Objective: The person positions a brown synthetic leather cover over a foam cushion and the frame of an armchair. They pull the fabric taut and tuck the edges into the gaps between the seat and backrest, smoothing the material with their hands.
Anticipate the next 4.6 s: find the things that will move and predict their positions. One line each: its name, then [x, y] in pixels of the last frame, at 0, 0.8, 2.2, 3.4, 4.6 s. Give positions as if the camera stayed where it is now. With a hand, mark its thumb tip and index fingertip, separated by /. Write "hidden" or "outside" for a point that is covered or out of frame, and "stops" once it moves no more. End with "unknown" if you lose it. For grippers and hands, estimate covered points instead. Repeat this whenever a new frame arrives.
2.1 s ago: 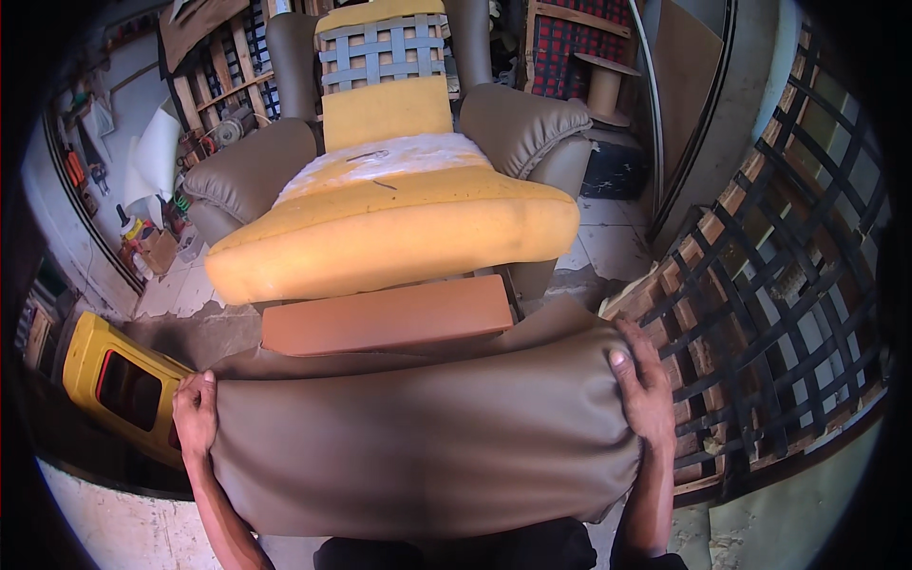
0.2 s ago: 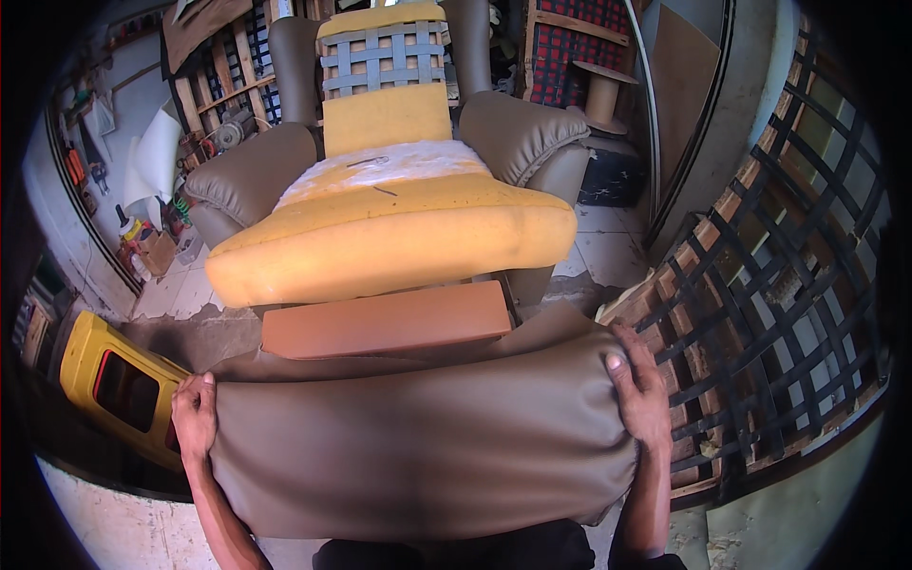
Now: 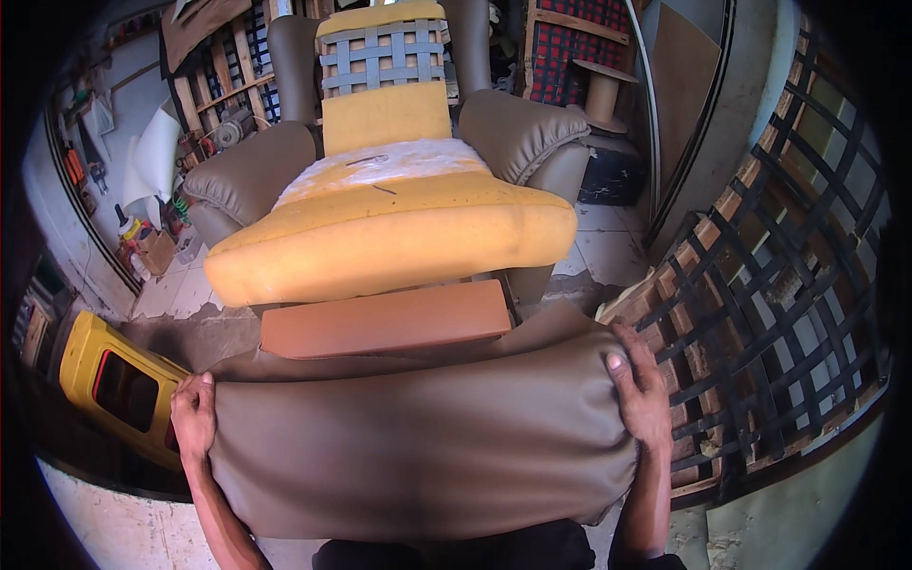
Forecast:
brown leather padded footrest cover: [420, 445] [422, 444] [422, 444] [406, 428] [413, 439]
left hand: [204, 376]/[205, 389] [205, 377]/[207, 388] [205, 376]/[207, 386] [133, 438]/[160, 425] [178, 472]/[197, 454]

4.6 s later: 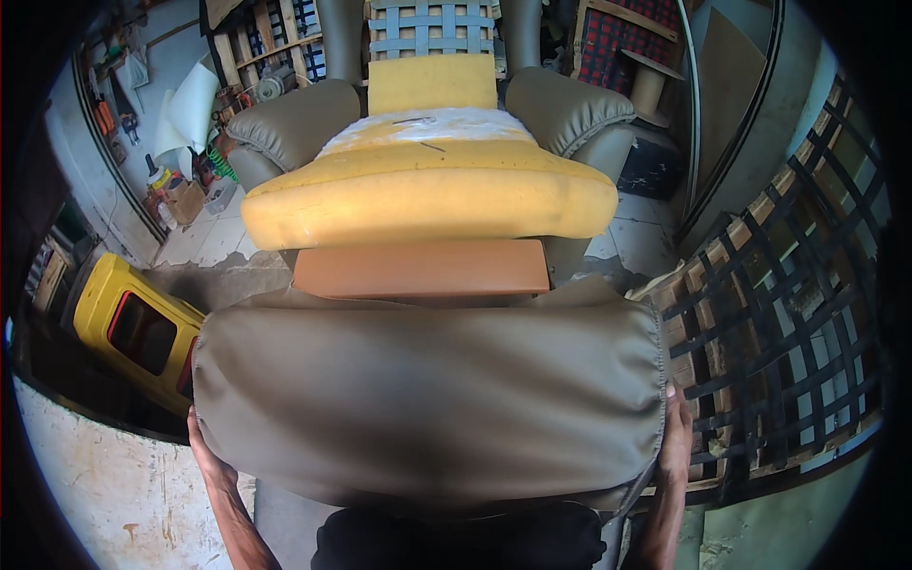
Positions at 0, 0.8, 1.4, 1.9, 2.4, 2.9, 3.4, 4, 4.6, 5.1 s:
brown leather padded footrest cover: [432, 399] [428, 388] [404, 390] [407, 393] [421, 399] [361, 413] stops
left hand: [188, 413]/[210, 397] [206, 428]/[220, 434] [205, 423]/[217, 434] [185, 404]/[178, 397] [206, 400]/[202, 397] outside unknown
right hand: [670, 387]/[661, 377] [683, 392]/[674, 385] [686, 386]/[685, 385] [688, 404]/[712, 348] [622, 400]/[650, 351] [618, 415]/[625, 376] [404, 396]/[423, 407] [59, 402]/[73, 402] [33, 370]/[42, 375] [40, 364]/[45, 356]

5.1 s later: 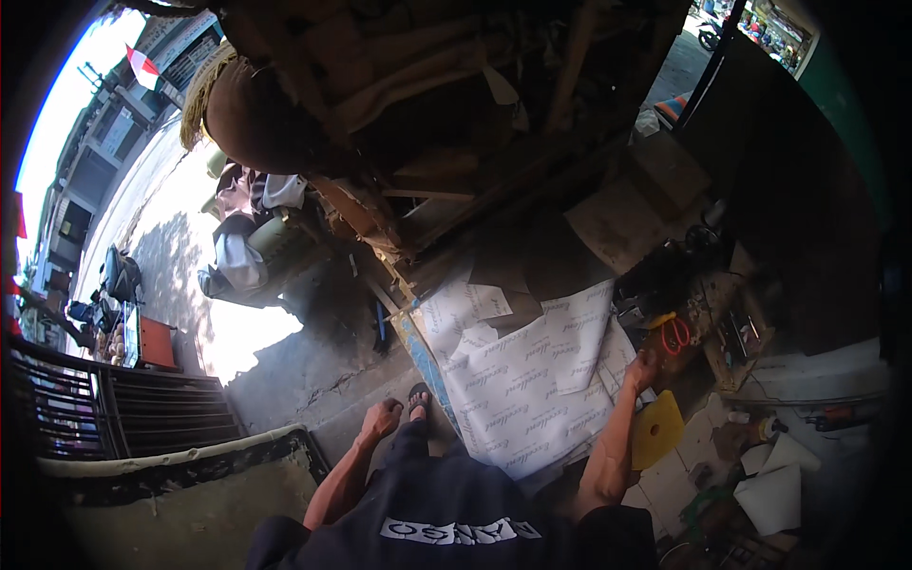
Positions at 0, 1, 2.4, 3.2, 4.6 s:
small brown leather piece with white backing: [527, 385] [551, 378] [542, 398] [461, 513] [531, 380]
left hand: [407, 405]/[407, 405] [480, 380]/[482, 381] [428, 298]/[453, 298] [463, 469]/[469, 471] [496, 386]/[495, 369]
right hand: [646, 353]/[655, 352] [549, 369]/[553, 361] [598, 504]/[622, 490] outside outside/[446, 569]

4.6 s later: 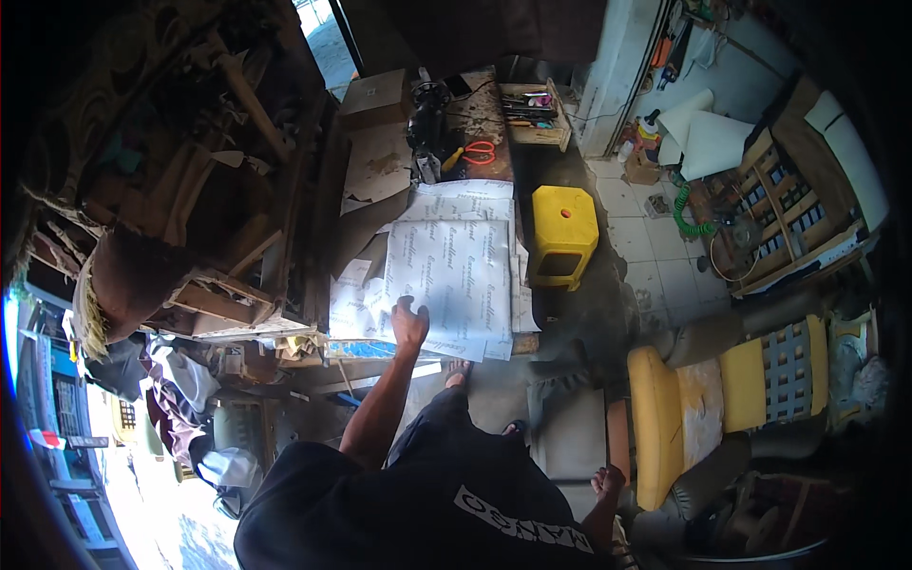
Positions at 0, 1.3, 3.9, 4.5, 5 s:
large brown leather sheet with white backing: [363, 271] [337, 193] [740, 442] [648, 440] [644, 443]
left hand: [429, 309]/[417, 303] [341, 140]/[346, 129] [705, 328]/[720, 335] [578, 373]/[592, 375] [574, 365]/[575, 365]
right hand: [607, 467]/[605, 466] [544, 377]/[547, 370] [680, 546]/[693, 536] [569, 525]/[578, 523] [578, 527]/[580, 530]

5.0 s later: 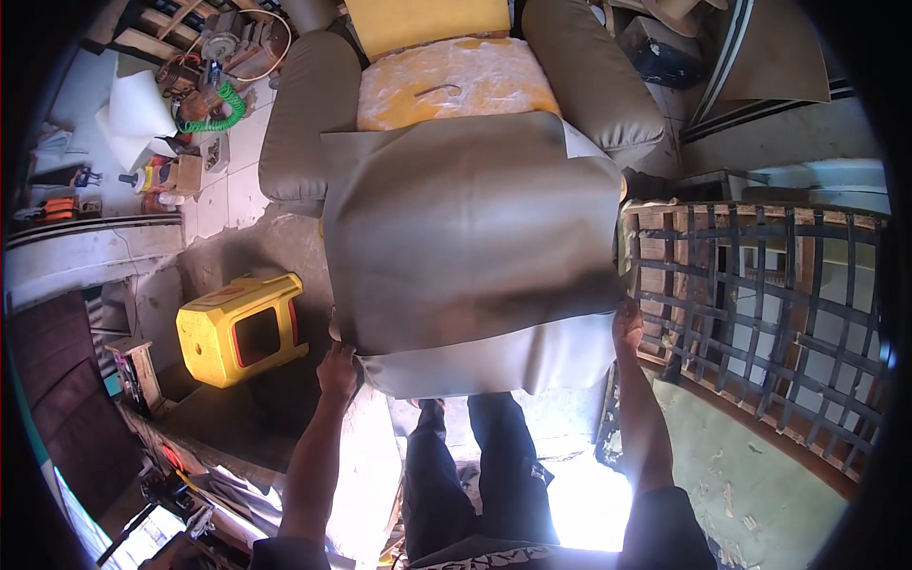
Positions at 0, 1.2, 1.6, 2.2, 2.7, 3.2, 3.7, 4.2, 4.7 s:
large brown leather sheet with white backing: [473, 235] [442, 228] stops
left hand: [348, 358]/[351, 351] [432, 477]/[435, 469] [360, 477]/[365, 465] [335, 494]/[345, 483] [304, 476]/[320, 476] [288, 483]/[323, 480] [301, 491]/[334, 494] [269, 443]/[279, 450] [178, 255]/[184, 257]
right hand: [618, 305]/[624, 295] [537, 435]/[536, 430] [519, 307]/[521, 315] [384, 389]/[389, 386] [422, 384]/[421, 391] [444, 379]/[459, 361] [295, 314]/[307, 304] [336, 147]/[334, 149] [368, 251]/[363, 258]

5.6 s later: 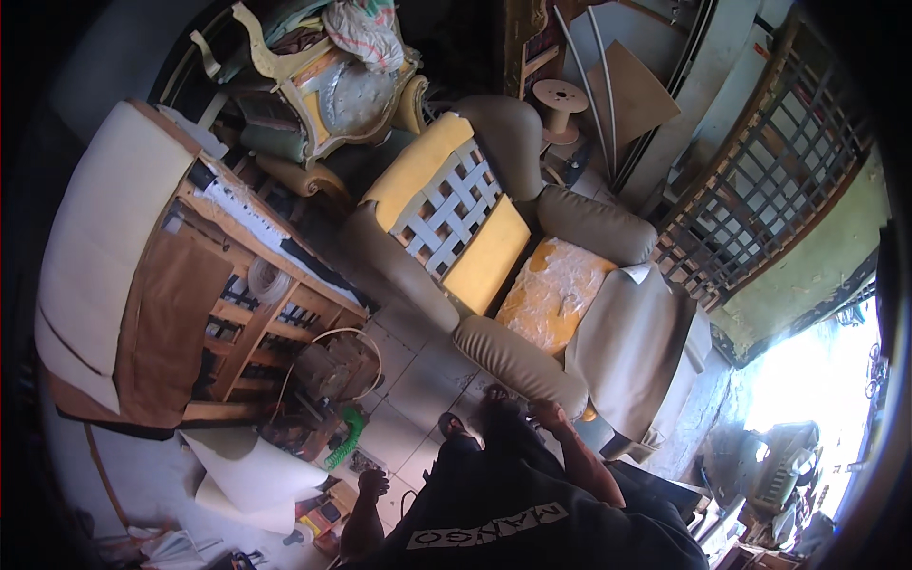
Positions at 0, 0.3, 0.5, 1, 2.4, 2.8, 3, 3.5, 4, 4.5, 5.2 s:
large brown leather sheet with white backing: [630, 349] [630, 349] [630, 349] [630, 349] [574, 312] [558, 317] [561, 312] [551, 302] [559, 278] [553, 284] [558, 293]
left hand: [381, 465]/[390, 468] [407, 403]/[410, 403] [448, 368]/[448, 370] [516, 328]/[512, 333] [509, 272]/[501, 271] [558, 254]/[552, 257] [551, 249]/[550, 256] [518, 231]/[511, 222] [517, 210]/[516, 208] [514, 261]/[510, 242] [489, 321]/[488, 325]
right hand: [532, 410]/[532, 404] [577, 414]/[574, 415] [581, 418]/[577, 418] [554, 403]/[552, 403] [601, 353]/[608, 355] [627, 326]/[631, 334] [630, 322]/[635, 324] [613, 309]/[618, 314] [621, 293]/[625, 296] [599, 322]/[616, 324] [578, 360]/[580, 370]

